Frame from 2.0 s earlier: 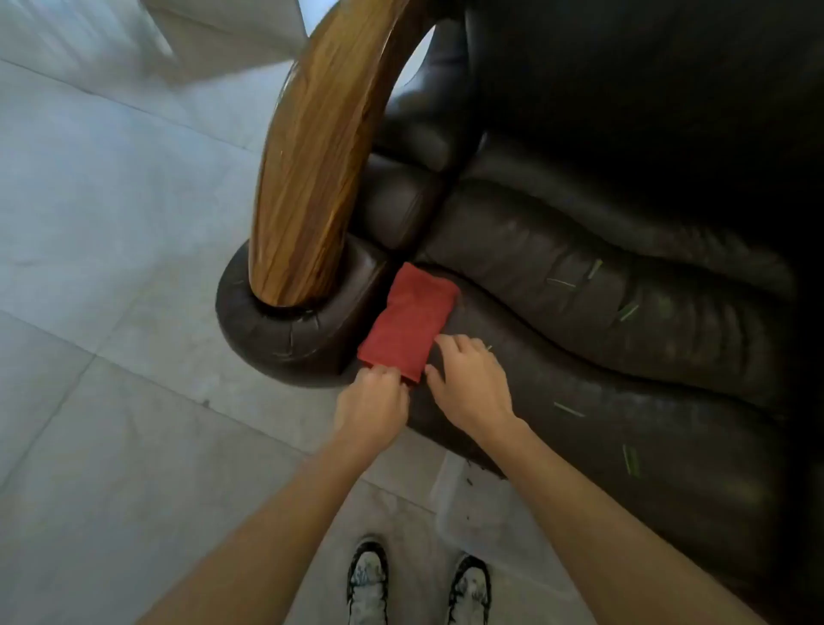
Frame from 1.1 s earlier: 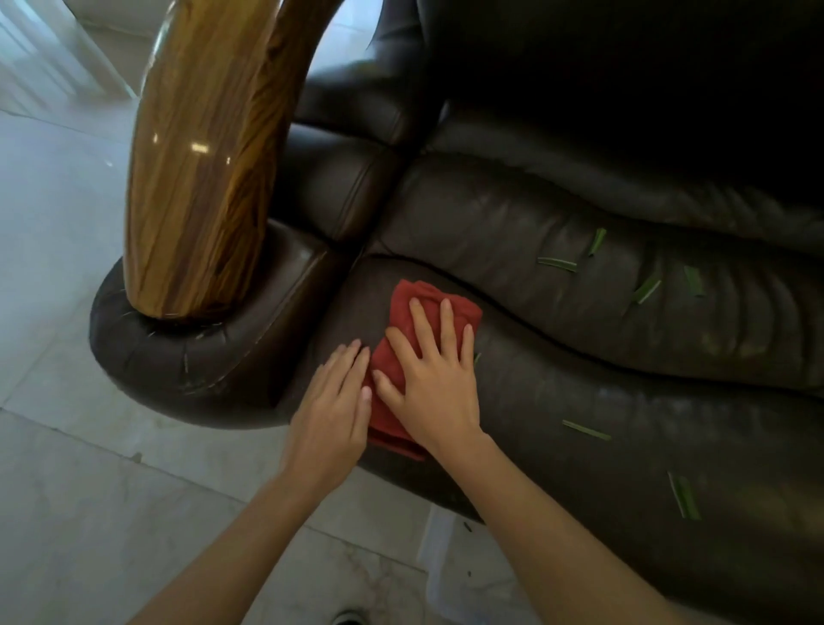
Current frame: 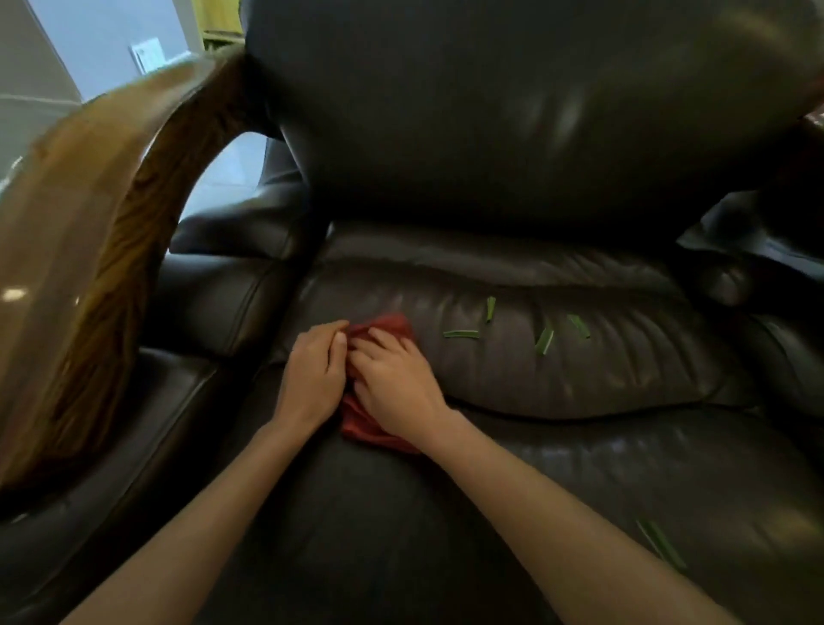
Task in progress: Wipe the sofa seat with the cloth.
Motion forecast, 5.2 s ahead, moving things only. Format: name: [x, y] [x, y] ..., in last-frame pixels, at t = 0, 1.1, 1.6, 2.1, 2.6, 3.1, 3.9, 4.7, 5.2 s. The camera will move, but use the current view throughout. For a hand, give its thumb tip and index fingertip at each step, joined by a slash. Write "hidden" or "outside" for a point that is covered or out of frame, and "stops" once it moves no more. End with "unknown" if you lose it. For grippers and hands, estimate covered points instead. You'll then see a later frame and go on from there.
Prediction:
red cloth: [380, 383] [570, 350] [582, 326] [614, 389] [621, 426] [586, 356] [619, 405] [625, 451] [700, 436]
left hand: [337, 335]/[341, 322] [413, 343]/[396, 311] [415, 346]/[396, 314] [414, 349]/[395, 315] [418, 360]/[397, 326] stops
right hand: [354, 376]/[345, 349] [530, 315]/[575, 293] [544, 333]/[562, 298] [573, 398]/[597, 359] [619, 429]/[638, 439] [593, 357]/[600, 327] [628, 405]/[637, 412] [580, 443]/[581, 427] [697, 394]/[698, 412]

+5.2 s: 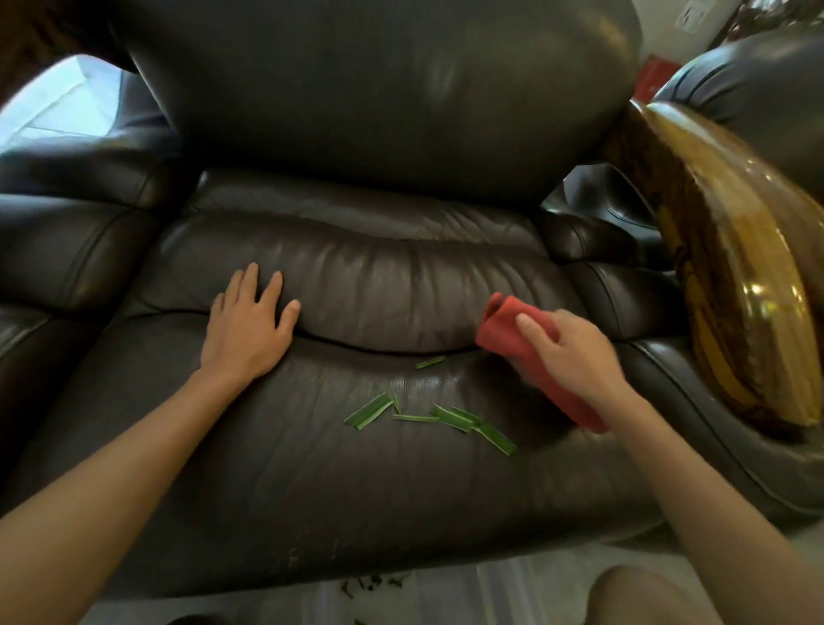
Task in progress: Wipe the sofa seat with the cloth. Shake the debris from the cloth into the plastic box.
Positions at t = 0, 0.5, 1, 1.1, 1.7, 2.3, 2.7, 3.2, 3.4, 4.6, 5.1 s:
red cloth: [530, 350] [556, 396] [475, 389] [464, 391] [395, 366] [402, 417] [432, 440] [422, 442] stops
clear plastic box: [418, 594] [418, 594] [418, 594] [418, 594] [418, 594] [418, 594] [418, 594] [418, 594] [418, 594] outside outside
green leaf scraps: [431, 415] [431, 415] [419, 421] [415, 421] [394, 417] [411, 457] [397, 477] [450, 497] stops
left hand: [292, 303]/[273, 274] [291, 304]/[272, 277] [327, 382]/[330, 351] [330, 389]/[334, 354] [309, 369]/[299, 326] [327, 387]/[330, 338] [349, 435]/[352, 386] [424, 611]/[437, 584] [394, 615]/[401, 591] outside outside
right hand: [523, 313]/[529, 332] [515, 382]/[528, 342] [441, 367]/[439, 344] [429, 373]/[420, 349] [370, 340]/[352, 322] [377, 390]/[361, 373] [370, 454]/[372, 395] [442, 532]/[441, 499] [408, 600]/[410, 575] outside outside

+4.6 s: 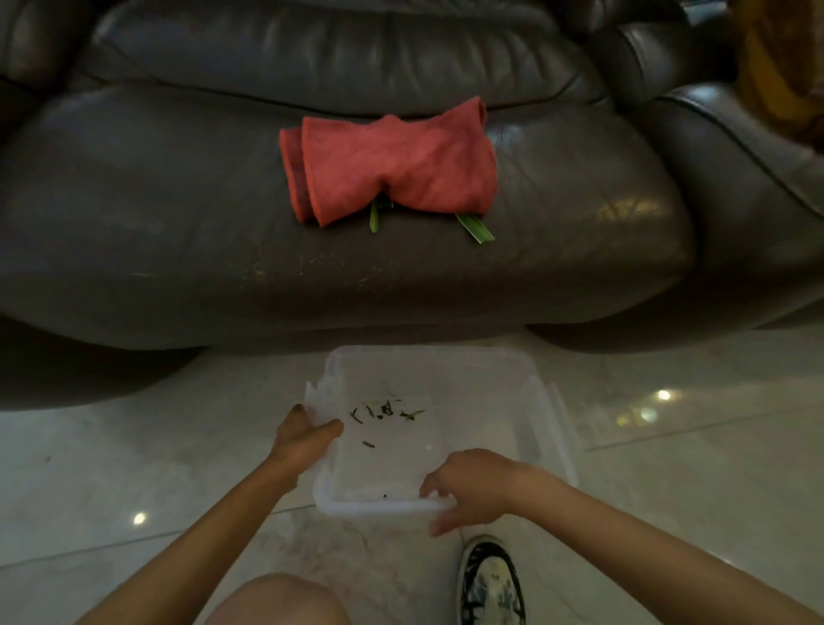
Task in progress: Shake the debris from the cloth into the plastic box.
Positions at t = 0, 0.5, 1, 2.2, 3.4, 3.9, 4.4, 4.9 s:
red cloth: [391, 164] [391, 164] [391, 164] [413, 257] [436, 279] [462, 389] [442, 276] [490, 295]
clear plastic box: [440, 429] [468, 439] [485, 443] [490, 420] [499, 415] [495, 409] [493, 408] [489, 419]
green leaf scraps: [422, 219] [422, 219] [422, 219] [385, 183] [368, 528] stops
left hand: [340, 427]/[326, 415] [318, 420]/[317, 412] [327, 447]/[316, 434] [330, 413]/[319, 409] [329, 416]/[320, 409] [330, 414]/[318, 407] [336, 417]/[319, 406] [336, 431]/[325, 421]
right hand: [426, 524]/[420, 492] [366, 348]/[365, 337] [370, 174]/[386, 178] [378, 272]/[366, 226] [437, 244]/[405, 232] [437, 334]/[390, 337] [440, 260]/[415, 235] [477, 240]/[439, 220]

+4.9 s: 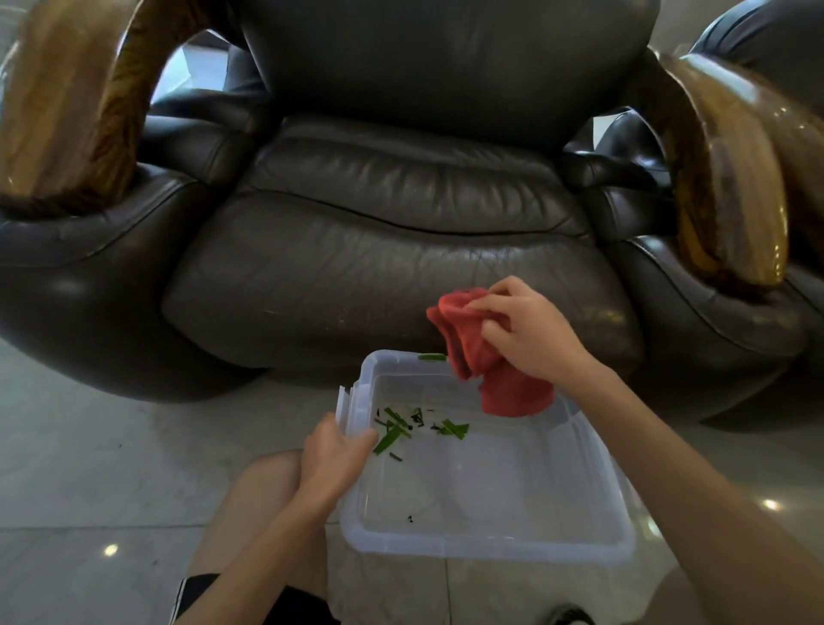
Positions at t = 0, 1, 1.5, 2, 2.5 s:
red cloth: [487, 353] [488, 347] [494, 344] [494, 471] [463, 477]
clear plastic box: [482, 456] [478, 463] [463, 469] [456, 500] [449, 476]
left hand: [373, 434]/[364, 428] [378, 443]/[368, 434] [373, 453]/[358, 441] [379, 485]/[358, 473] [376, 467]/[359, 460]
right hand: [482, 319]/[461, 304] [487, 313]/[470, 295] [487, 312]/[471, 300] [484, 442]/[471, 430] [459, 471]/[454, 447]

